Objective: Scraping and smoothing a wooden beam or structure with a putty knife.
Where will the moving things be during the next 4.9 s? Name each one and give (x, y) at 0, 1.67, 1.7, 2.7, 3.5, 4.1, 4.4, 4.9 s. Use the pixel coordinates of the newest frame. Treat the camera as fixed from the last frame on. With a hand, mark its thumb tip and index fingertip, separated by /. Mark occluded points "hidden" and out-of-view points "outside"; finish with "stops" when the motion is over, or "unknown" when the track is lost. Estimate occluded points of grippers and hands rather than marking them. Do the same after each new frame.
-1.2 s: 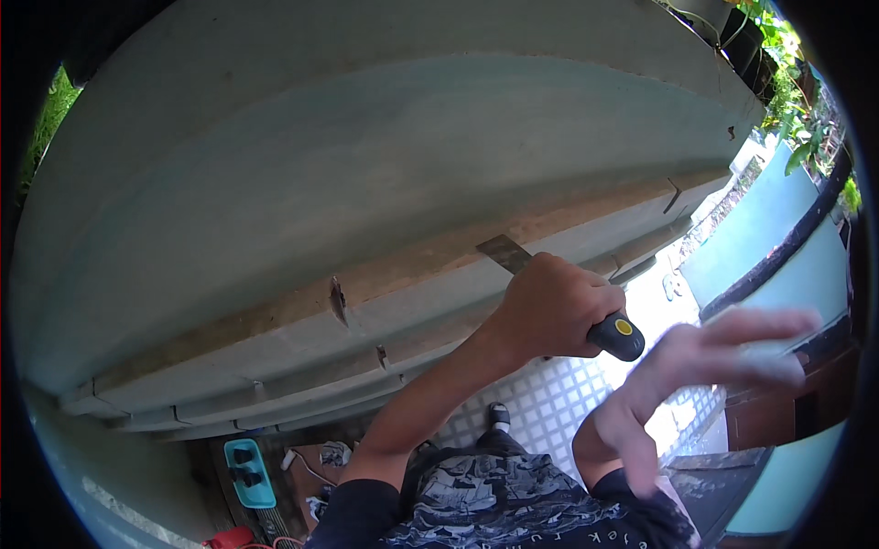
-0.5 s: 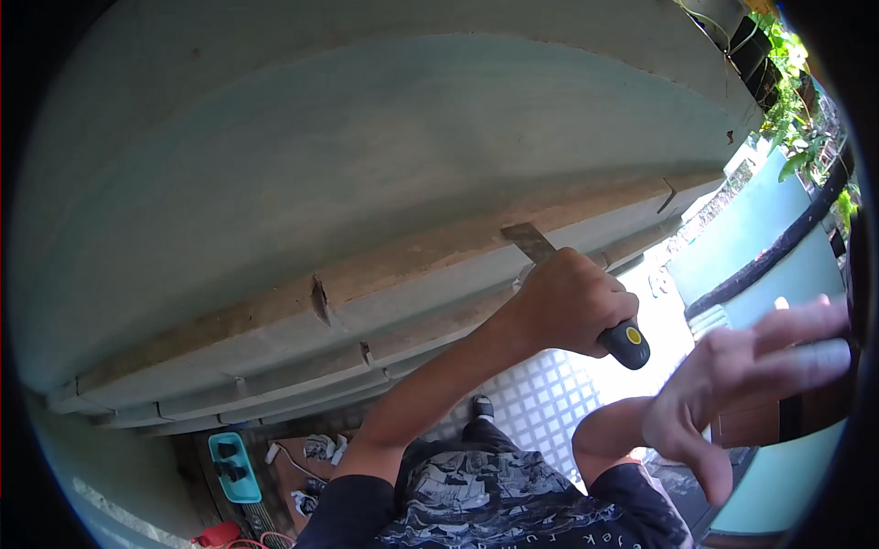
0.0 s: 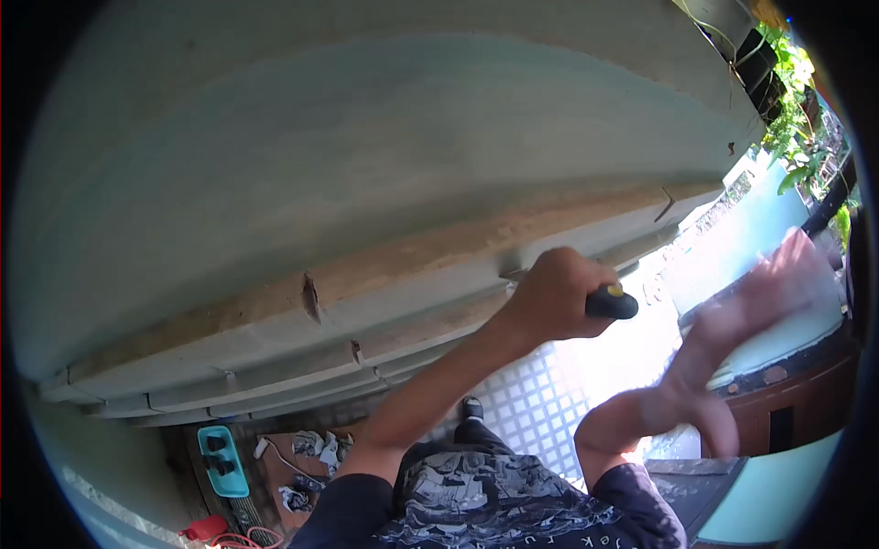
putty knife with black and yellow handle: (563, 288) (649, 273) (645, 268) (601, 249) (597, 282) (573, 257) (584, 246) (571, 235)
left hand: (611, 326)/(619, 314) (442, 296)/(431, 247) (420, 302)/(407, 255) (398, 276)/(373, 277) (383, 265)/(375, 294) (390, 263)/(383, 289) (393, 274)/(389, 282) (386, 272)/(380, 281)
right hand: (757, 430)/(796, 316) (676, 296)/(667, 279) (673, 293)/(663, 275) (629, 252)/(626, 242) (659, 307)/(627, 329) (639, 300)/(607, 287) (620, 277)/(612, 251) (580, 241)/(530, 232)

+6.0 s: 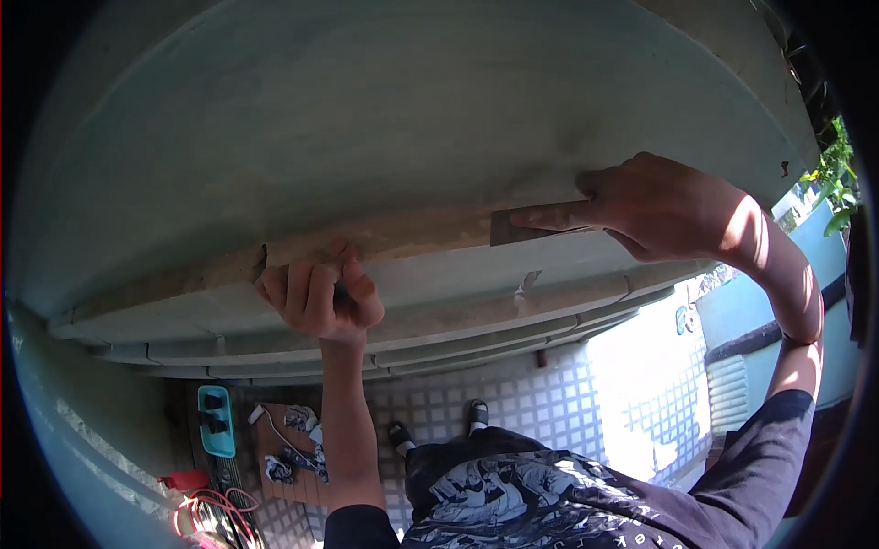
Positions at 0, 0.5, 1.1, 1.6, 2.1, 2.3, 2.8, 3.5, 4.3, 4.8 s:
putty knife with black and yellow handle: (591, 217) (595, 226) (592, 234) (572, 232) (561, 233) (562, 238) (556, 250) (532, 238) (533, 393) (514, 402)
left hand: (347, 262)/(345, 266) (351, 261)/(346, 270) (352, 262)/(350, 258) (352, 264)/(351, 261) (358, 263)/(354, 263) (358, 259)/(355, 258) (372, 256)/(369, 255) (373, 252)/(371, 245) (402, 294)/(406, 258) (407, 290)/(385, 238)
right hand: (601, 215)/(524, 219) (571, 247)/(514, 222) (558, 245)/(498, 227) (551, 246)/(500, 221) (553, 248)/(520, 230) (535, 251)/(509, 234) (540, 266)/(511, 230) (518, 257)/(506, 220) (538, 415)/(526, 382) (520, 421)/(500, 398)

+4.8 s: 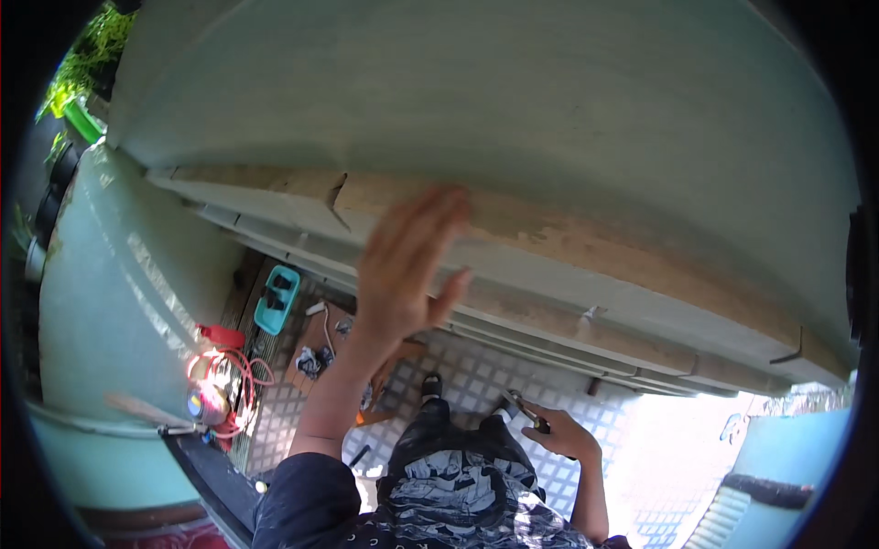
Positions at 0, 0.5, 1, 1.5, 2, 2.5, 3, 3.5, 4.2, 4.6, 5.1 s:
putty knife with black and yellow handle: (532, 416) (537, 414) (553, 401) (642, 298) (638, 264) (639, 268) (613, 249) (614, 244) (597, 234) (574, 224) (440, 189)
left hand: (463, 264)/(459, 208) (430, 333)/(431, 308) (428, 330)/(431, 310) (395, 230)/(398, 203) (407, 231)/(406, 209) (410, 235)/(408, 211) (409, 232)/(409, 210) (407, 237)/(411, 210) (395, 242)/(401, 211) (359, 243)/(342, 217) (359, 259)/(341, 230)
right hand: (524, 436)/(522, 405) (542, 435)/(528, 405) (551, 422)/(539, 371) (653, 328)/(610, 276) (658, 277)/(590, 249) (662, 275)/(569, 250) (642, 268)/(563, 239) (641, 256)/(559, 232) (618, 244)/(533, 222) (586, 221)/(505, 212) (443, 195)/(402, 194)

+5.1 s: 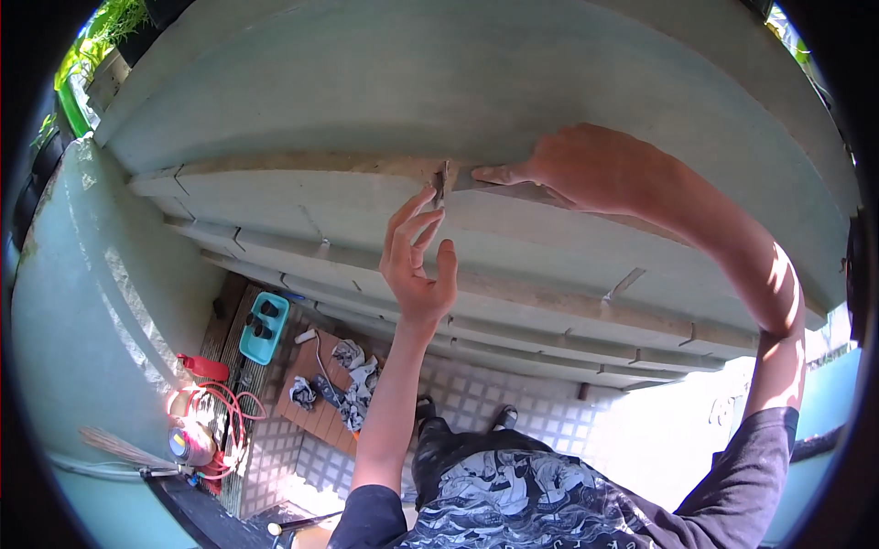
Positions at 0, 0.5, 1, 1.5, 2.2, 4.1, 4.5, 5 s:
putty knife with black and yellow handle: (536, 177) (608, 297) (596, 396) (558, 408) (575, 366) (698, 270) (695, 287) (659, 251)
left hand: (444, 243)/(438, 211) (498, 245)/(521, 205) (488, 242)/(461, 180) (534, 330)/(537, 285) (453, 274)/(448, 236) (506, 220)/(500, 189) (506, 224)/(505, 194) (519, 221)/(523, 190)
right hand: (541, 182)/(497, 182) (620, 312)/(594, 268) (590, 418)/(595, 398) (554, 420)/(559, 408) (585, 389)/(575, 359) (738, 284)/(712, 310) (733, 323)/(711, 343) (690, 259)/(678, 307)

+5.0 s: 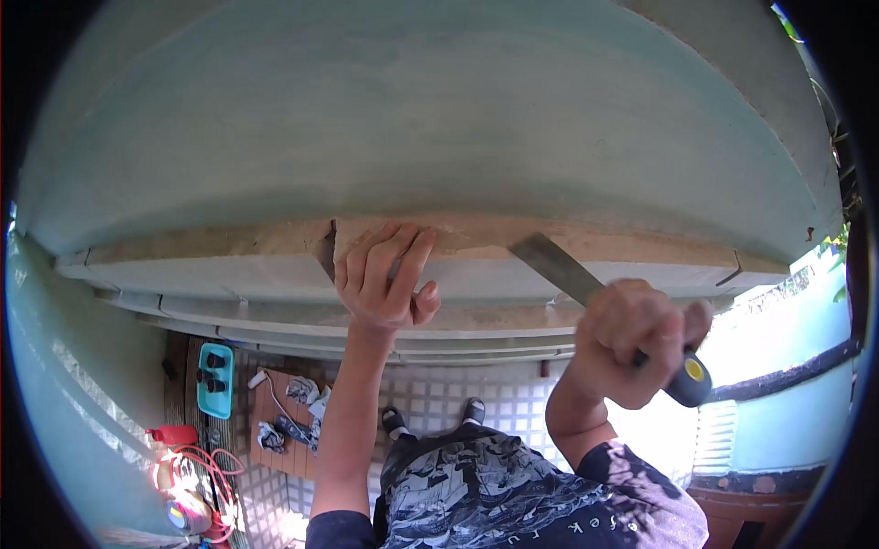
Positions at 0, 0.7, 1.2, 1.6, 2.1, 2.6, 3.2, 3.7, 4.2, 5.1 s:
putty knife with black and yellow handle: (604, 303) (590, 318) (550, 310) (517, 310) (458, 337) (513, 360) (506, 306) (521, 318) (481, 290) (522, 309)
left hand: (427, 280)/(427, 233) (375, 297)/(365, 298) (286, 241)/(300, 246) (294, 252)/(310, 254) (301, 246)/(317, 253) (300, 251)/(315, 253) (302, 252)/(316, 251) (293, 249)/(310, 251) (296, 255)/(312, 253) (297, 256)/(312, 254)
right hand: (645, 317)/(630, 363) (643, 383)/(647, 358) (592, 384)/(593, 372) (560, 357)/(569, 363) (498, 434)/(519, 418) (556, 440)/(546, 426) (504, 303)/(507, 332) (529, 323)/(519, 349) (533, 301)/(535, 337) (511, 317)/(531, 344)

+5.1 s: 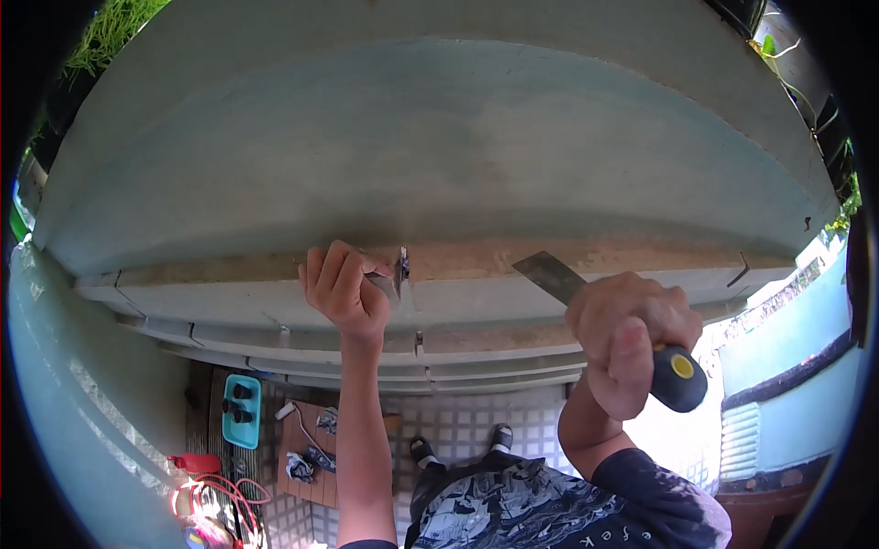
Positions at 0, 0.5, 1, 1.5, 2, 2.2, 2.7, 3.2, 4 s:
putty knife with black and yellow handle: (591, 305) (575, 301) (594, 317) (581, 297) (584, 295) (582, 293) (595, 303) (576, 288) (699, 347)
left hand: (360, 277)/(377, 275) (362, 276)/(377, 275) (356, 272)/(373, 277) (359, 279)/(377, 277) (359, 278)/(377, 276) (357, 280)/(375, 279) (354, 276)/(370, 279) (357, 279)/(374, 280) (479, 311)/(481, 256)
right hand: (585, 310)/(597, 334) (587, 303)/(599, 340) (605, 358)/(601, 366) (587, 311)/(593, 334) (601, 320)/(621, 350) (599, 311)/(617, 342) (645, 333)/(642, 360) (617, 324)/(608, 348) (704, 403)/(689, 410)

